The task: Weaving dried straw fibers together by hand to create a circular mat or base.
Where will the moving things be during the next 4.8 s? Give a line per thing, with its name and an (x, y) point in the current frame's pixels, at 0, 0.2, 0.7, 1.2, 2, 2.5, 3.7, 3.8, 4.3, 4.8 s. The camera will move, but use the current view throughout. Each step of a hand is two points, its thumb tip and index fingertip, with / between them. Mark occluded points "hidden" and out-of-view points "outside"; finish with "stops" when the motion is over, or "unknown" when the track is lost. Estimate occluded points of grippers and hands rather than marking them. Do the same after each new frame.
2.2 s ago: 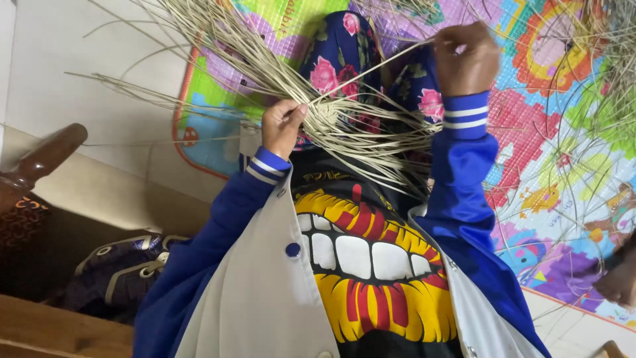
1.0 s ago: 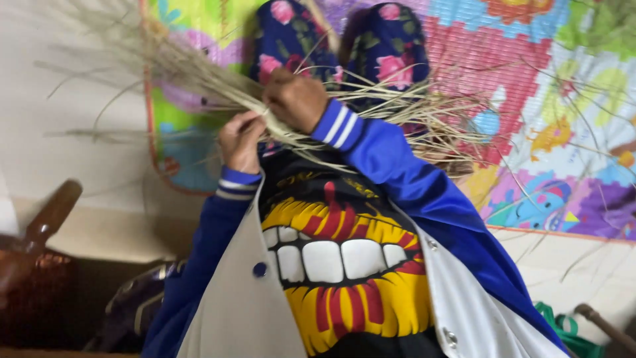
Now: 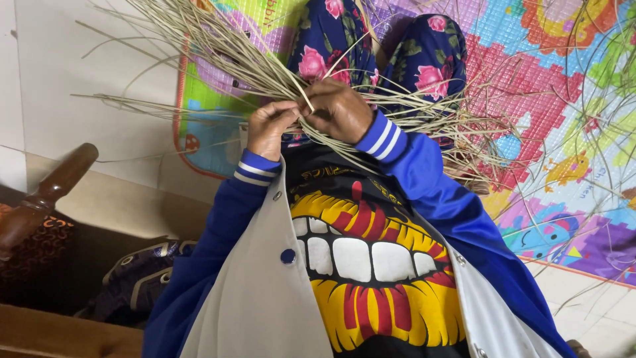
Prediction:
woven straw base with long loose fibers: (316, 111) (315, 112) (323, 115) (328, 115) (327, 112) (322, 114) (330, 121) (330, 120) (331, 123) (322, 123)
left hand: (298, 114)/(295, 104) (299, 110)/(290, 99) (309, 115)/(297, 94) (313, 117)/(299, 96) (312, 118)/(298, 95) (316, 109)/(302, 82) (315, 122)/(315, 117) (314, 126)/(315, 120) (309, 125)/(309, 119) (304, 127)/(306, 118)
right hand: (305, 115)/(308, 114) (302, 121)/(306, 120) (322, 128)/(326, 125) (321, 132)/(325, 129) (317, 126)/(323, 131) (313, 112)/(318, 115) (324, 117)/(320, 106) (323, 117)/(322, 109) (344, 83)/(330, 94) (312, 121)/(309, 111)

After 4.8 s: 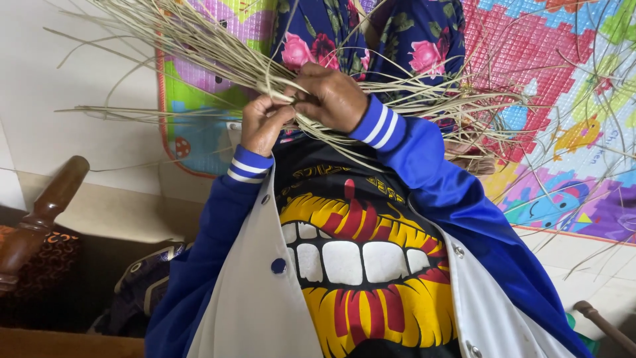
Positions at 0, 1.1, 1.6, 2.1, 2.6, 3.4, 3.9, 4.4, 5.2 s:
woven straw base with long loose fibers: (308, 107) (310, 107) (312, 107) (312, 108) (309, 105) (317, 98) (324, 76) (301, 73) (289, 79)
left hand: (291, 113)/(292, 102) (295, 111)/(291, 103) (294, 113)/(290, 105) (299, 114)/(297, 109) (290, 107)/(288, 105) (299, 102)/(297, 109) (305, 86)/(305, 88) (271, 87)/(269, 80) (75, 54)/(100, 46)
right hand: (297, 107)/(292, 97) (297, 109)/(297, 107) (304, 109)/(297, 104) (290, 90)/(293, 82) (296, 109)/(306, 106) (318, 129)/(315, 124) (498, 176)/(543, 130) (303, 129)/(316, 83) (305, 106)/(292, 73)

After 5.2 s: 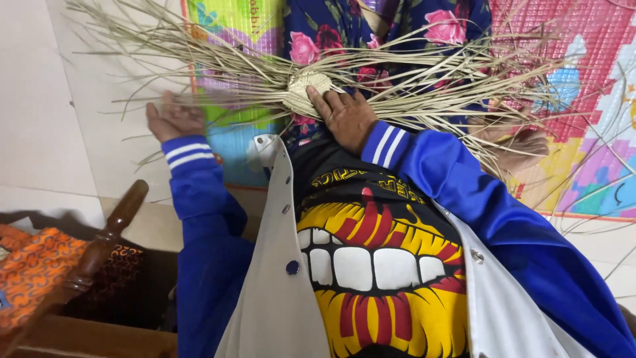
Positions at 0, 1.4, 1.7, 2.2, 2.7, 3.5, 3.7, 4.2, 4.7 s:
woven straw base with long loose fibers: (308, 92) (330, 65) (321, 71) (316, 84) (324, 87) stops
left hand: (147, 99)/(165, 90) (266, 46)/(274, 38) (286, 107)/(282, 90) (305, 94)/(300, 84) (315, 98)/(305, 85) (305, 93)/(305, 93) (303, 96)/(304, 97) stops
right hand: (326, 114)/(310, 85) (348, 90)/(328, 68) (340, 94)/(320, 74) (375, 124)/(368, 108) (334, 133)/(326, 88) (333, 136)/(320, 91) (334, 130)/(320, 91) (333, 129)/(315, 93) (332, 124)/(311, 84)

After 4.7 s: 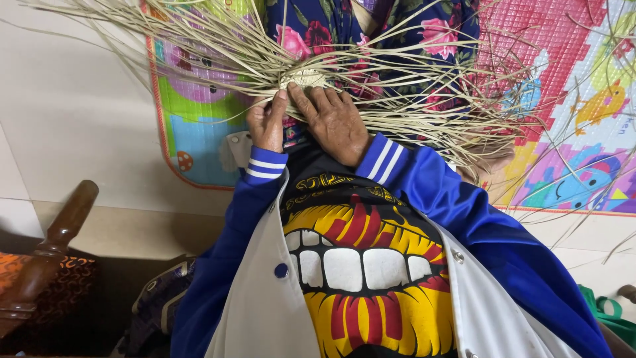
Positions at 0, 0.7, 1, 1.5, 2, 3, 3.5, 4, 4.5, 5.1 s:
left hand: (282, 96)/(281, 90) (285, 94)/(282, 89) (284, 93)/(281, 87) (292, 97)/(287, 86) (295, 100)/(287, 91) (275, 97)/(280, 81) (253, 134)/(247, 129) (284, 108)/(276, 106) (274, 112)/(263, 122) (279, 112)/(277, 110)
right hand: (311, 124)/(291, 82) (319, 124)/(314, 73) (321, 130)/(313, 81) (300, 114)/(295, 87) (291, 95)/(284, 84) (267, 100)/(259, 100) (300, 90)/(292, 85) (297, 90)/(296, 90) (293, 95)/(282, 90) (297, 96)/(296, 93)

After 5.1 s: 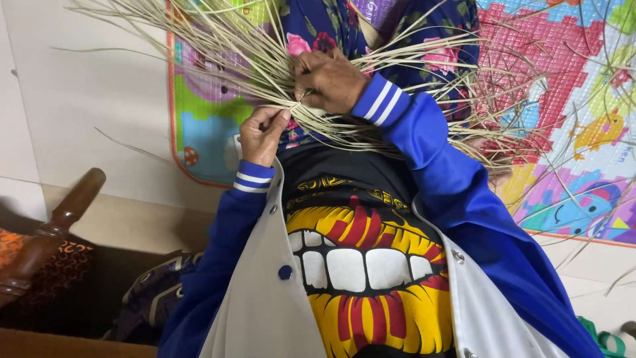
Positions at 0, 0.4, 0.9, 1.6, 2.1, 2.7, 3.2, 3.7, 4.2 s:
woven straw base with long loose fibers: (310, 99) (310, 99) (315, 99) (318, 100) (311, 95) (312, 91) (315, 95) (320, 95) (329, 99)
left hand: (287, 115)/(285, 113) (288, 113)/(285, 116) (295, 114)/(295, 116) (301, 115)/(298, 121) (302, 113)/(295, 127) (303, 108)/(299, 119) (304, 110)/(305, 108) (306, 108)/(309, 109) (311, 114)/(310, 113)
right hand: (304, 101)/(304, 98) (306, 102)/(302, 97) (307, 109)/(311, 103) (313, 108)/(316, 105) (287, 106)/(289, 98) (296, 106)/(302, 100) (305, 125)/(308, 121) (316, 120)/(315, 113) (325, 127)/(324, 123)

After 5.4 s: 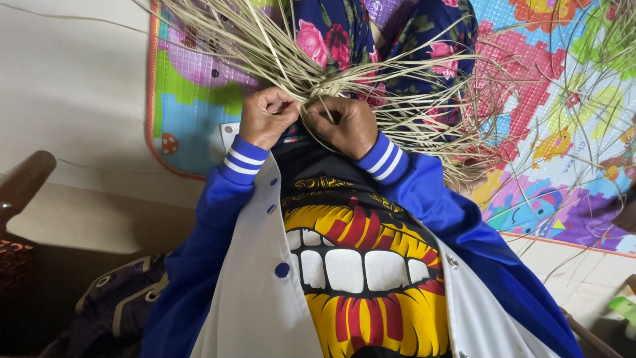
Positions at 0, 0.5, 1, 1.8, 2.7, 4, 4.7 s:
left hand: (303, 105)/(300, 102) (301, 109)/(298, 106) (298, 108)/(296, 106) (296, 108)/(294, 109) (295, 107)/(281, 119) (297, 102)/(298, 104) (300, 101)/(300, 101)
right hand: (310, 118)/(312, 115) (299, 106)/(303, 103) (304, 94)/(297, 64) (297, 94)/(293, 86) (284, 93)/(278, 97) (324, 106)/(322, 77) (313, 117)/(320, 118)

